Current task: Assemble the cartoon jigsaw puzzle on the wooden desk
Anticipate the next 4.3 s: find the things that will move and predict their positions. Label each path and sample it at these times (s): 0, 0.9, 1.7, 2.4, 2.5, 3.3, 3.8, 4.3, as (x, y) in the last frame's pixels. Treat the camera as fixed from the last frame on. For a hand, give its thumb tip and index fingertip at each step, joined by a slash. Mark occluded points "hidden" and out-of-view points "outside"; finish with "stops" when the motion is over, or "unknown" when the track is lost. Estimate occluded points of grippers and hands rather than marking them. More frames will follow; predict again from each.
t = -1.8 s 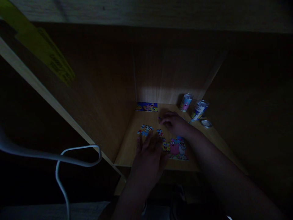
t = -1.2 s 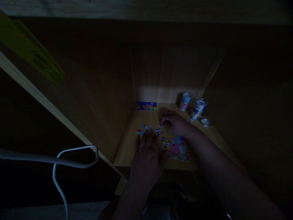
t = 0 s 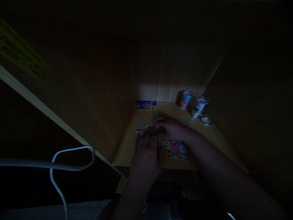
small blue and white jigsaw piece: hidden (158, 119) (159, 117) (162, 124) stops
left hand: (161, 147)/(161, 137) (163, 148)/(164, 142) (167, 150)/(171, 146) (170, 153)/(173, 152) (170, 153)/(173, 152) stops
right hand: (157, 136)/(157, 133) (158, 121)/(156, 120) (160, 120)/(158, 116) (164, 123)/(162, 123) (165, 124)/(163, 124) (168, 121)/(168, 121) (168, 122)/(166, 121) (167, 122)/(165, 122)

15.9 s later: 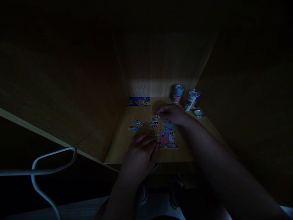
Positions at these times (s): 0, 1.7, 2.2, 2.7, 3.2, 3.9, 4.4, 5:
right hand: (160, 115)/(157, 116) (162, 116)/(160, 116) (162, 115)/(160, 115) (160, 115)/(159, 115) (155, 120)/(151, 120) (154, 121)/(154, 120) (150, 121)/(150, 120) (149, 123)/(149, 123)

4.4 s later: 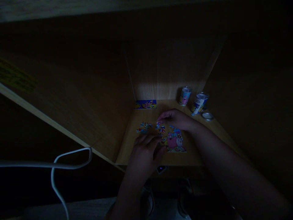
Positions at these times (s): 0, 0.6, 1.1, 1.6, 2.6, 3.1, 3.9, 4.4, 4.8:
small purple and blue jigsaw piece: hidden hidden hidden (164, 126) (163, 121) (163, 122) (163, 134) stops
right hand: (158, 123)/(158, 123) (158, 125)/(157, 125) (159, 126)/(158, 126) (164, 124)/(163, 123) (162, 119)/(161, 118) (162, 121)/(161, 120) (164, 135)/(162, 134) stops

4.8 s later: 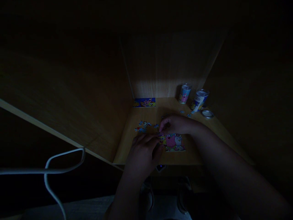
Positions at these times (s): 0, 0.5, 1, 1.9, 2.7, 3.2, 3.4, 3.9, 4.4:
small multicolored jigsaw piece: hidden (165, 118) (165, 118) (165, 118) (163, 126) (163, 127) (164, 120) (164, 119) (164, 132)
left hand: (161, 146)/(163, 144) (161, 146)/(163, 143) (160, 144)/(162, 143) (158, 144)/(153, 157) (163, 149)/(165, 147) (163, 149)/(165, 148) (161, 149)/(158, 159) (158, 149)/(152, 164) (159, 148)/(154, 162)
right hand: (161, 135)/(160, 135) (165, 111)/(168, 116) (168, 110)/(171, 116) (168, 118)/(172, 119) (163, 128)/(162, 127) (163, 127)/(161, 126) (165, 119)/(163, 119) (165, 119)/(164, 118) (165, 134)/(163, 133)

